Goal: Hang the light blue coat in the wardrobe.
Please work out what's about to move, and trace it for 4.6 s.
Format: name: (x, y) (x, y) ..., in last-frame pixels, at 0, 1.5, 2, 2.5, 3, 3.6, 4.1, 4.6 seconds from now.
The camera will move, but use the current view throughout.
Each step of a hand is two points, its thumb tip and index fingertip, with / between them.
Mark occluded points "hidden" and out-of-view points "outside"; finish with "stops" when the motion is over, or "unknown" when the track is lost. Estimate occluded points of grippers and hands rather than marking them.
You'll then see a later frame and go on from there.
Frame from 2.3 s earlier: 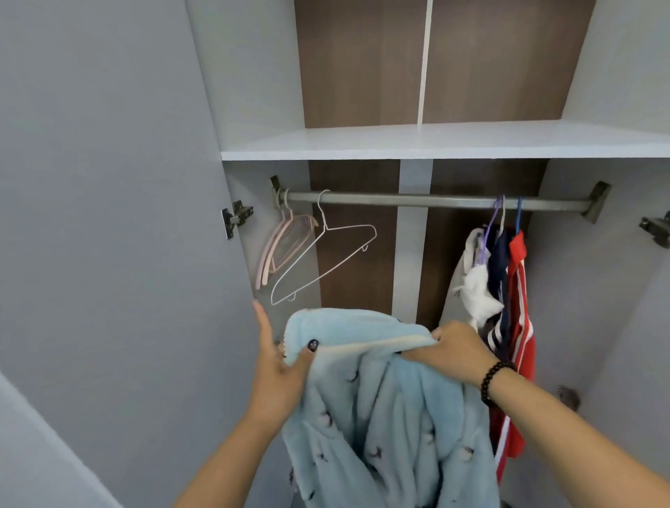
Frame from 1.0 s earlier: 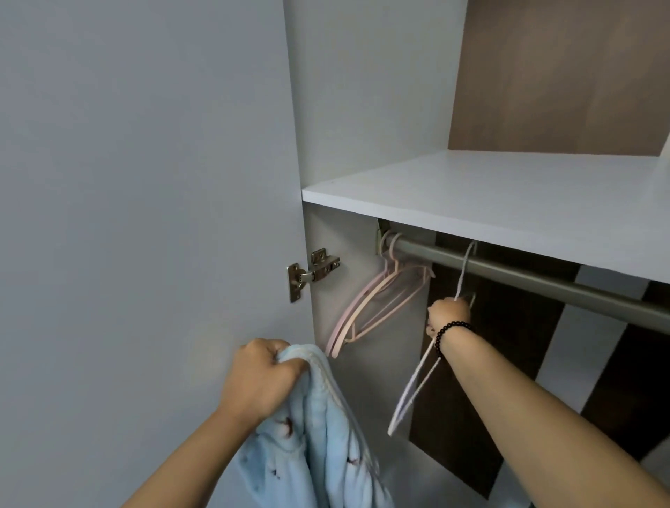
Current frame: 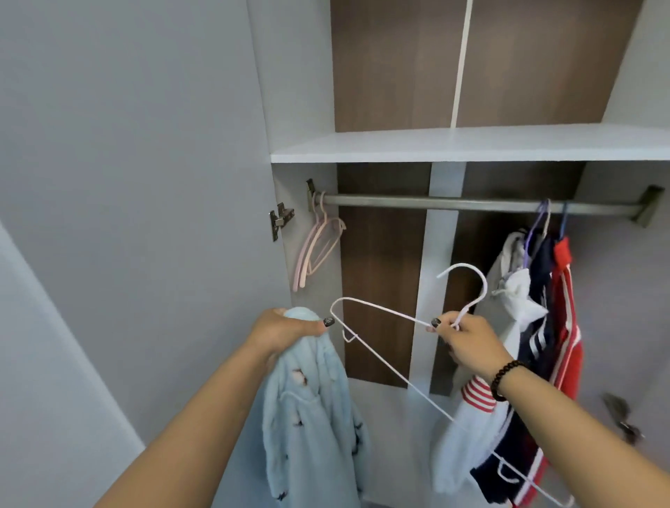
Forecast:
light blue fleece coat: (311, 419) outside outside (311, 458) (289, 439) (396, 435) (542, 453) (459, 367)
white wire hanger: (445, 361) outside (532, 442) (378, 292) (250, 312) (394, 340) (618, 359) (483, 283)
left hand: (329, 329)/(311, 326) (514, 383)/(496, 382) (417, 405)/(384, 400) (321, 291)/(297, 309) (208, 332)/(200, 334) (334, 349)/(319, 350) (487, 365)/(453, 362) (418, 316)/(400, 300)
right hand: (435, 322)/(431, 340) (480, 416)/(515, 445) (476, 396)/(465, 385) (366, 423)/(359, 382) (417, 361)/(404, 357) (511, 325)/(528, 329) (522, 352)/(525, 349) (488, 327)/(494, 312)

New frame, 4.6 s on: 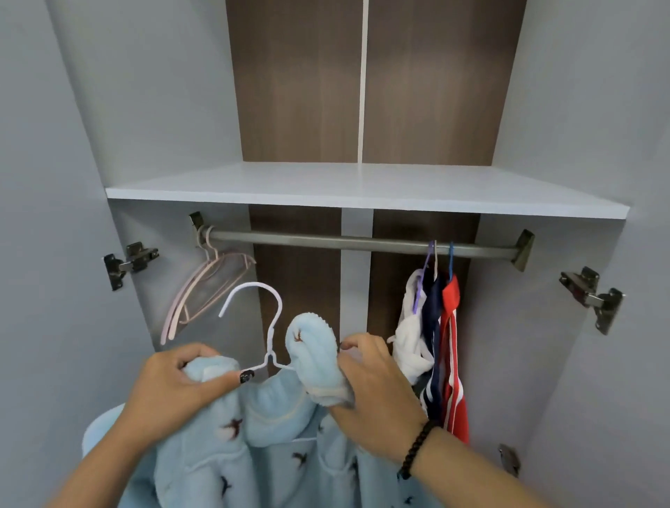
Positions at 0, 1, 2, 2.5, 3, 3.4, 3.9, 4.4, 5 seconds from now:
light blue fleece coat: (283, 450) (358, 339) (351, 339) (354, 345) (356, 349) (355, 355) (354, 354) (357, 349) (344, 343)
white wire hanger: (270, 361) (357, 260) (359, 247) stops
left hand: (246, 386)/(228, 365) (339, 299)/(338, 300) (337, 327)/(342, 316) (343, 330)/(353, 327) (335, 319)/(332, 332) (335, 335)/(341, 332) (336, 334)/(341, 327) (333, 330)/(338, 326) (344, 322)/(340, 325)
right hand: (328, 394)/(336, 375) (379, 292)/(382, 292) (356, 334)/(353, 322) (354, 336)/(347, 322) (365, 335)/(373, 332) (350, 327)/(351, 322) (348, 336)/(348, 317) (347, 324)/(344, 312) (349, 324)/(343, 310)

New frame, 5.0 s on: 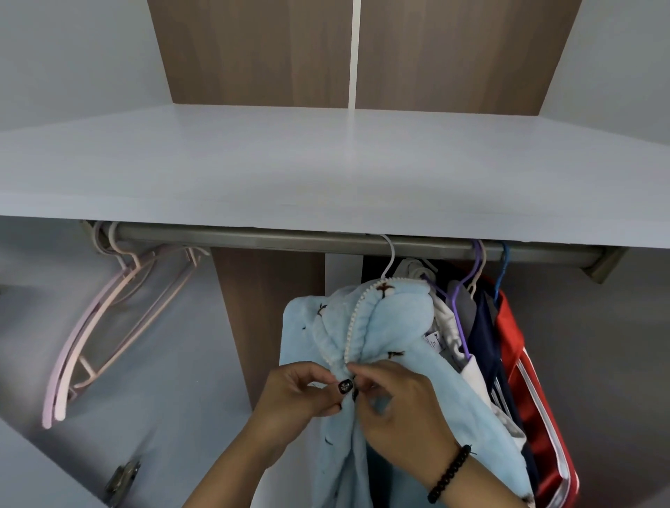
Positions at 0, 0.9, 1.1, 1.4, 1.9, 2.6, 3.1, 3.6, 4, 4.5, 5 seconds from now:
light blue fleece coat: (351, 429) (360, 421) (426, 406) (378, 406) (364, 416) (343, 404) (358, 414) (354, 400) (351, 406) (360, 407) (381, 369)
left hand: (349, 388)/(340, 390) (350, 371)/(355, 382) (351, 375)/(365, 381) (375, 367)/(363, 378) (345, 387)/(349, 390) (311, 396)/(323, 377) (317, 405)/(332, 391) (318, 412)/(330, 395) (312, 404)/(324, 391) (327, 397)/(336, 387) (339, 400)/(350, 394)
right hand: (356, 393)/(345, 367) (365, 375)/(350, 337) (352, 383)/(337, 362) (397, 401)/(397, 385) (364, 383)/(369, 393) (357, 402)/(353, 391) (369, 394)/(376, 385) (369, 377)/(363, 381) (363, 395)/(364, 403) (373, 392)/(375, 397) (364, 401)/(369, 407)

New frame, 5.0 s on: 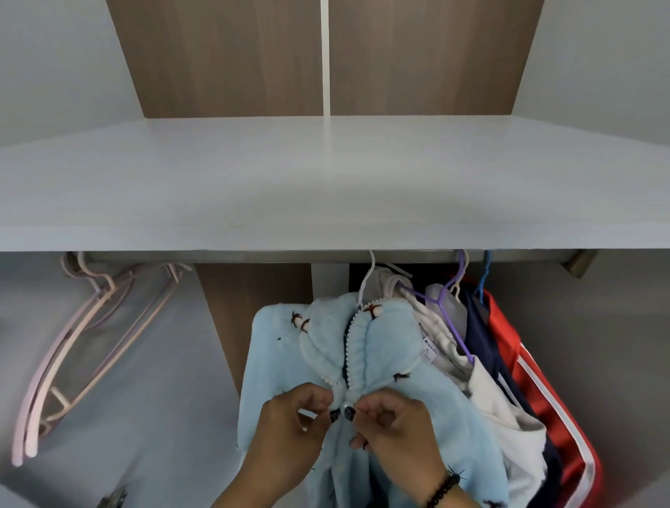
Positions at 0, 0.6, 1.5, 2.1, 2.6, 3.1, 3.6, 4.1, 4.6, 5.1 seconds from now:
light blue fleece coat: (366, 379) (377, 363) (375, 432) (374, 431) (382, 424) (369, 417) (378, 414) (370, 396) (372, 405) (372, 404)
left hand: (326, 414)/(335, 408) (348, 389)/(354, 385) (395, 377)/(386, 375) (383, 380)/(379, 374) (373, 376)/(376, 375) (336, 407)/(337, 413) (326, 409)/(332, 410) (340, 402)/(343, 398) (349, 374)/(361, 383) (342, 385)/(345, 385)
right hand: (351, 414)/(356, 420) (361, 395)/(360, 396) (390, 388)/(395, 384) (397, 395)/(392, 383) (396, 384)/(389, 385) (400, 413)/(393, 413) (403, 350)/(380, 326) (414, 413)/(403, 403) (406, 408)/(418, 401) (399, 421)/(411, 378)

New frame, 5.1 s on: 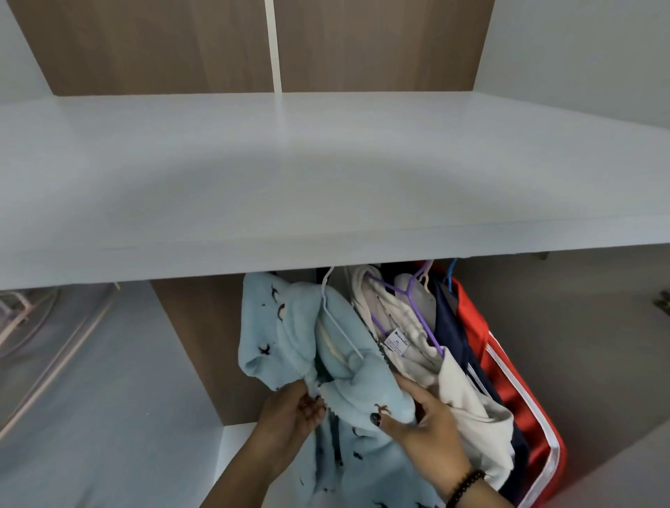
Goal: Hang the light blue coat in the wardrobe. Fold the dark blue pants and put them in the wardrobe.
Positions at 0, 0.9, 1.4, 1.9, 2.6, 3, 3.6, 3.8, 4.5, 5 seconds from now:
light blue fleece coat: (345, 398) (366, 402) (330, 404) (306, 452) (329, 462) stops
left hand: (312, 387)/(315, 387) (347, 404)/(326, 356) (293, 472)/(314, 464) outside unknown
right hand: (373, 421)/(383, 375) (385, 375)/(370, 377) (329, 450)/(323, 423) outside unknown

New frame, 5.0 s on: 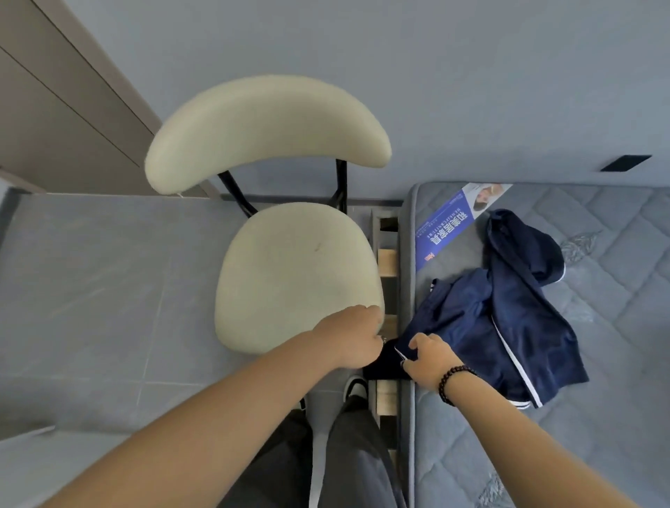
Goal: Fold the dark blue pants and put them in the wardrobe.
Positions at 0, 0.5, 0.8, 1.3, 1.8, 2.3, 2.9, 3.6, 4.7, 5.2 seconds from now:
dark blue pants with white stripes: (497, 319) (497, 319) (502, 308) (473, 318) (386, 332) outside hidden hidden hidden hidden
left hand: (377, 333)/(376, 318) (389, 314)/(388, 305) (383, 310)/(385, 303) (402, 315)/(377, 271) (265, 301)/(256, 300) unknown
right hand: (402, 362)/(411, 344) (435, 314)/(426, 277) (452, 320)/(450, 308) (428, 279)/(429, 276) (339, 232)/(339, 224) unknown

